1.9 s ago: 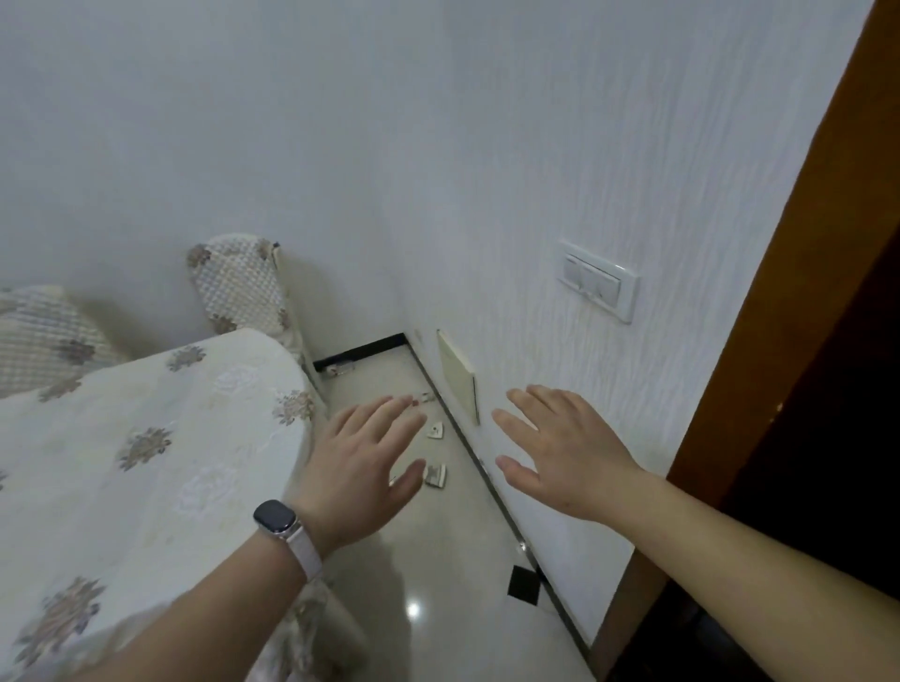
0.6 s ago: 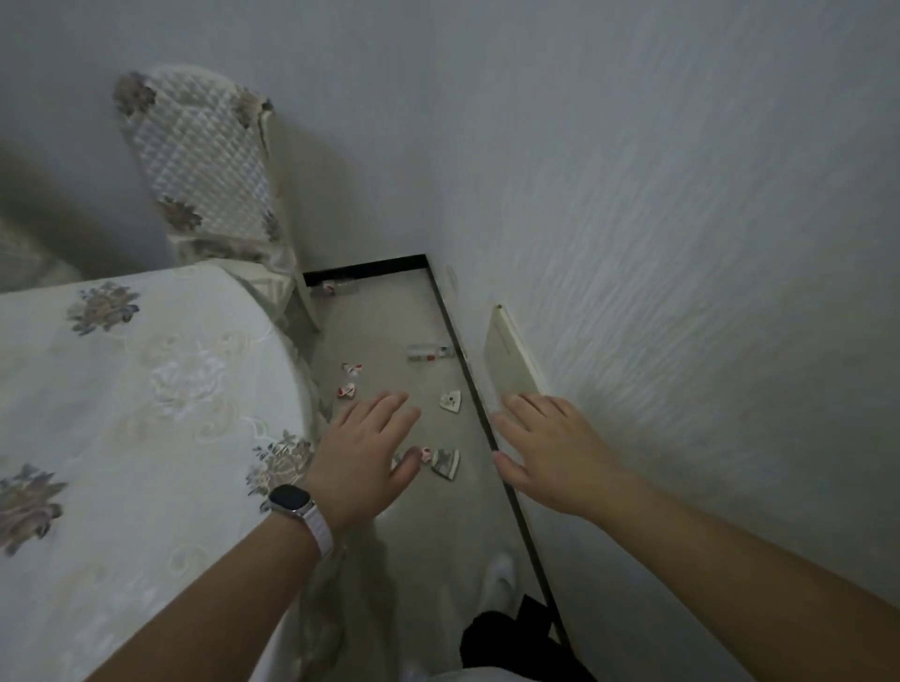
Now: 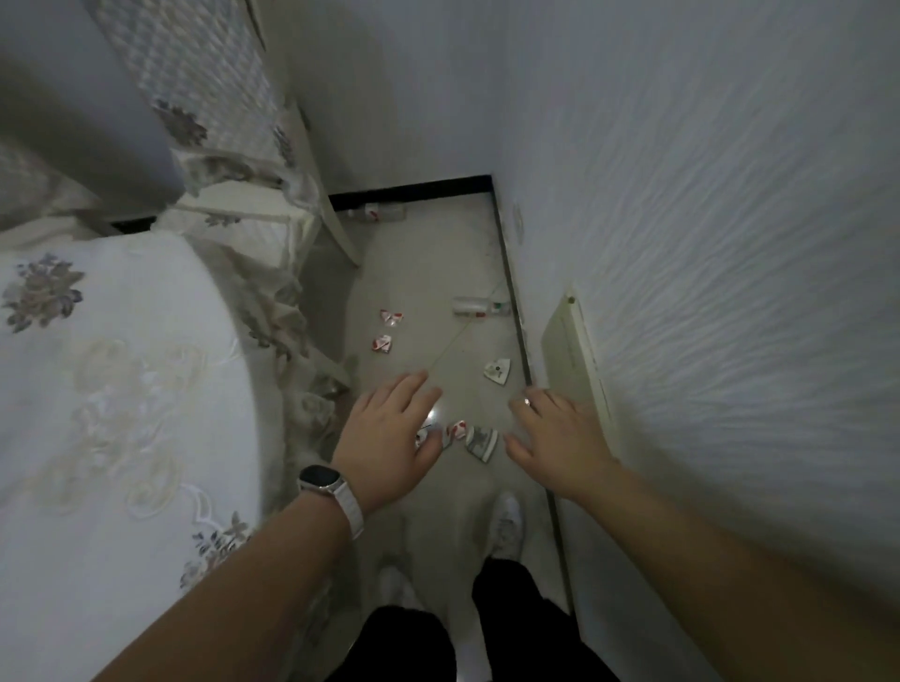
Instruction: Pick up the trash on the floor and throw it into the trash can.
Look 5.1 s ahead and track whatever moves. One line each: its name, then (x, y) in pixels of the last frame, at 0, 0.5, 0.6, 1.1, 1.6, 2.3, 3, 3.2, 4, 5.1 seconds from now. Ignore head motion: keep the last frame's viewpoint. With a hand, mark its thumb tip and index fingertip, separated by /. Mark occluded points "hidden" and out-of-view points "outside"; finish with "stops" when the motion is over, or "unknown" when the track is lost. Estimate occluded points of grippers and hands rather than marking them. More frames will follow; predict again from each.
green, white and red plastic label wrapper: (442, 433) (442, 433) (442, 433) (442, 433) (441, 438) (438, 415) (442, 344) (417, 315) (126, 311) hidden
crushed gray patterned paper cup: (481, 443) (481, 443) (481, 443) (481, 443) (475, 439) (468, 418) (472, 363) (456, 344) (212, 299) outside
left hand: (436, 433)/(433, 399) (441, 424)/(438, 412) (442, 432)/(439, 419) (434, 442)/(428, 425) (435, 436)/(430, 428) (429, 409)/(427, 414) (423, 338)/(425, 342) (394, 311)/(396, 313) (91, 316)/(92, 321) unknown
right hand: (511, 438)/(520, 417) (485, 423)/(494, 410) (483, 428)/(491, 415) (474, 440)/(480, 424) (470, 445)/(477, 428) (467, 416)/(471, 408) (471, 364)/(475, 353) (458, 341)/(460, 325) (214, 292)/(211, 272) outside

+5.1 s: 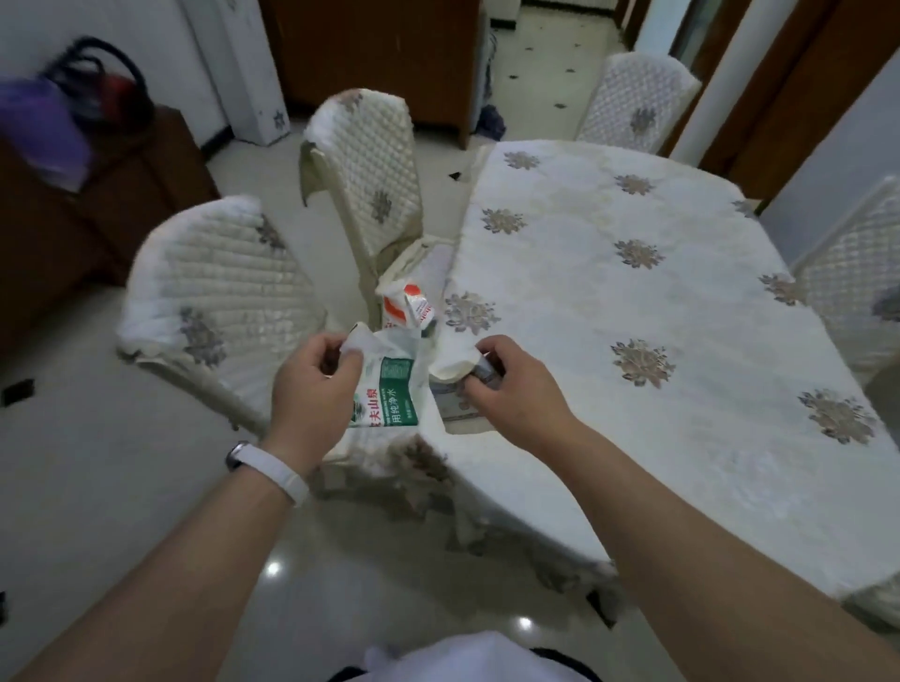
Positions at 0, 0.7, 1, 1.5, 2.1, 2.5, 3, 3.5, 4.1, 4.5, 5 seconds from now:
green, white and red plastic label wrapper: (391, 366) outside outside outside outside outside (42, 99) (94, 52) (165, 31) (227, 8) (291, 9)
crushed gray patterned paper cup: (461, 387) (91, 376) outside outside outside outside (101, 112) (126, 57) (195, 51) (256, 24) (309, 23)
left hand: (354, 346)/(361, 354) outside outside outside outside outside (29, 94)/(28, 93) (90, 51)/(87, 49) (161, 29)/(159, 26) (222, 6)/(222, 5) (289, 6)/(289, 6)
right hand: (462, 377)/(468, 357) (83, 363)/(87, 345) outside outside outside outside (108, 104)/(115, 100) (133, 53)/(139, 49) (201, 48)/(209, 47) (260, 21)/(267, 21) (315, 22)/(320, 20)

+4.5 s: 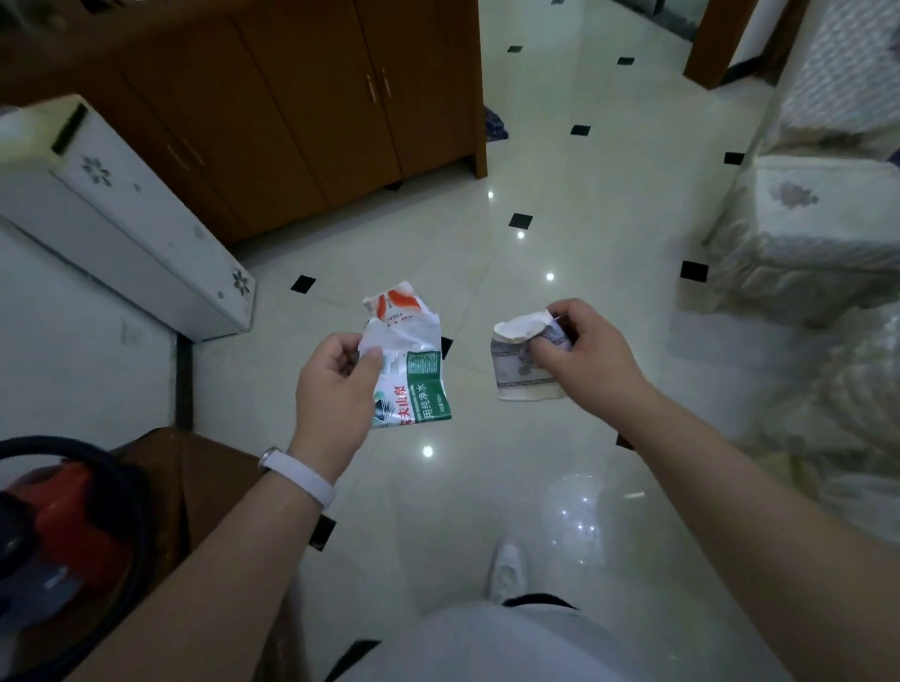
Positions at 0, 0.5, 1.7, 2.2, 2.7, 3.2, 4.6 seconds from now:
green, white and red plastic label wrapper: (405, 359) (470, 173) outside outside outside outside outside
crushed gray patterned paper cup: (526, 356) (563, 226) outside outside outside outside outside
left hand: (371, 351)/(378, 353) (444, 207)/(447, 211) outside outside outside outside outside
right hand: (532, 340)/(538, 323) (569, 223)/(579, 212) outside outside outside outside outside

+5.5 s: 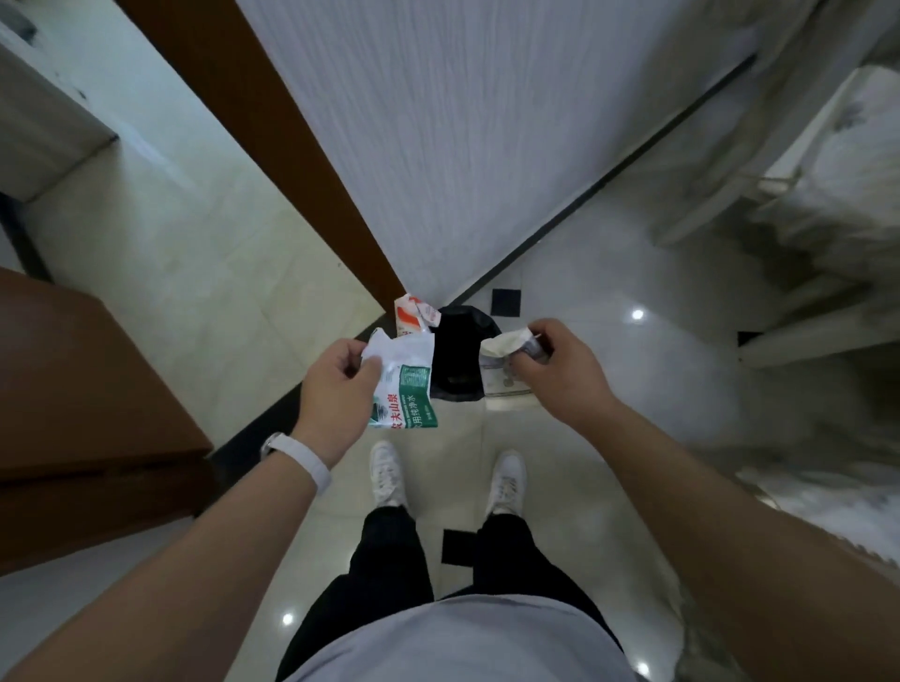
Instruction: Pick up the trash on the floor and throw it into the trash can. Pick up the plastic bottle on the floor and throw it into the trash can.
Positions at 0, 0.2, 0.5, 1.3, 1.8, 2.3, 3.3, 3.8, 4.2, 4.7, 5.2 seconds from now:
green, white and red plastic label wrapper: (405, 366) (410, 358) (417, 360) (449, 365) (450, 356) (450, 356) (450, 356) hidden hidden hidden hidden
crushed gray patterned paper cup: (509, 367) (499, 344) (475, 326) (466, 353) (463, 325) (463, 325) hidden hidden hidden hidden hidden
left hand: (371, 360)/(374, 368) (382, 338)/(383, 347) (395, 332)/(394, 338) (441, 353)/(442, 353) (445, 343)/(448, 328) (448, 295)/(450, 278) (667, 516)/(720, 482) outside unknown
right hand: (510, 352)/(519, 337) (506, 339)/(517, 326) (492, 332)/(500, 321) (472, 354)/(480, 348) (478, 348)/(488, 340) (486, 306)/(503, 294) outside/(884, 660) outside unknown

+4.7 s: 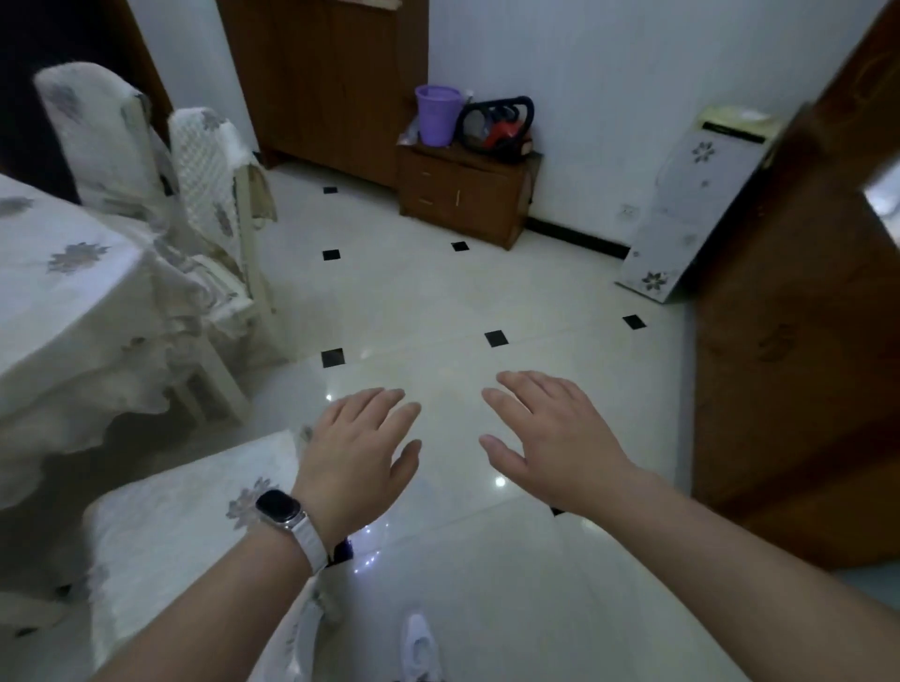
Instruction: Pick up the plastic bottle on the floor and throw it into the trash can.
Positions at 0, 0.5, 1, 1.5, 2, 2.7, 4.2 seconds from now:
left hand: (410, 443)/(407, 415) (382, 324)/(379, 309) (369, 260)/(361, 253) (384, 193)/(377, 185) (325, 139)/(320, 138) (306, 94)/(300, 94) (248, 30)/(242, 29)
right hand: (490, 435)/(496, 396) (439, 310)/(446, 291) (416, 245)/(416, 238) (422, 182)/(419, 181) (358, 131)/(361, 133) (332, 89)/(333, 92) (263, 31)/(262, 32)

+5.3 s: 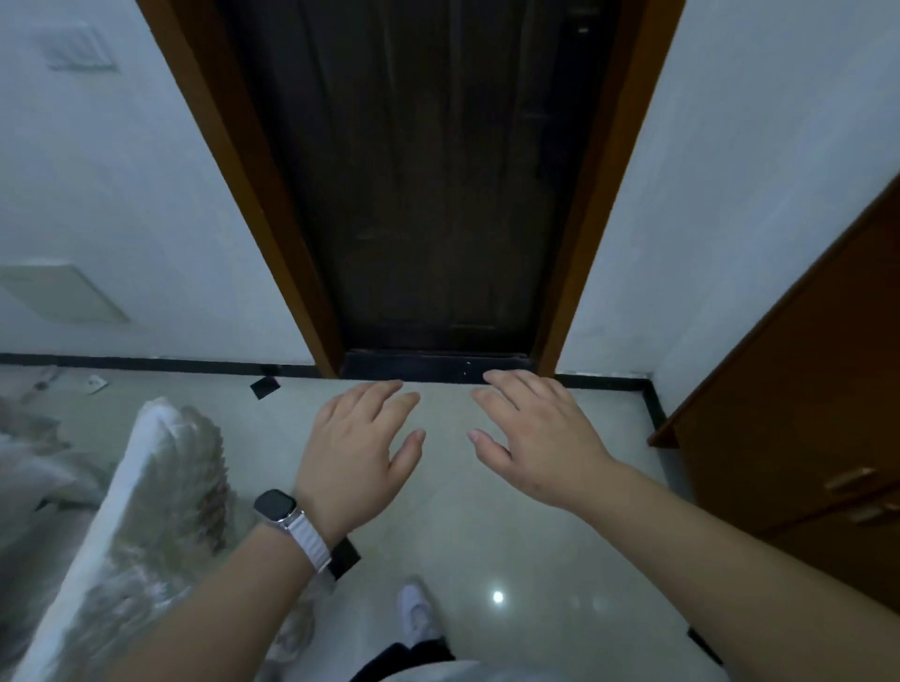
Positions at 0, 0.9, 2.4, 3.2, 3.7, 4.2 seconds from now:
left hand: (416, 432)/(408, 402) (256, 245)/(249, 238) outside outside outside outside
right hand: (474, 433)/(476, 397) (299, 219)/(296, 217) (10, 212)/(17, 215) outside outside outside

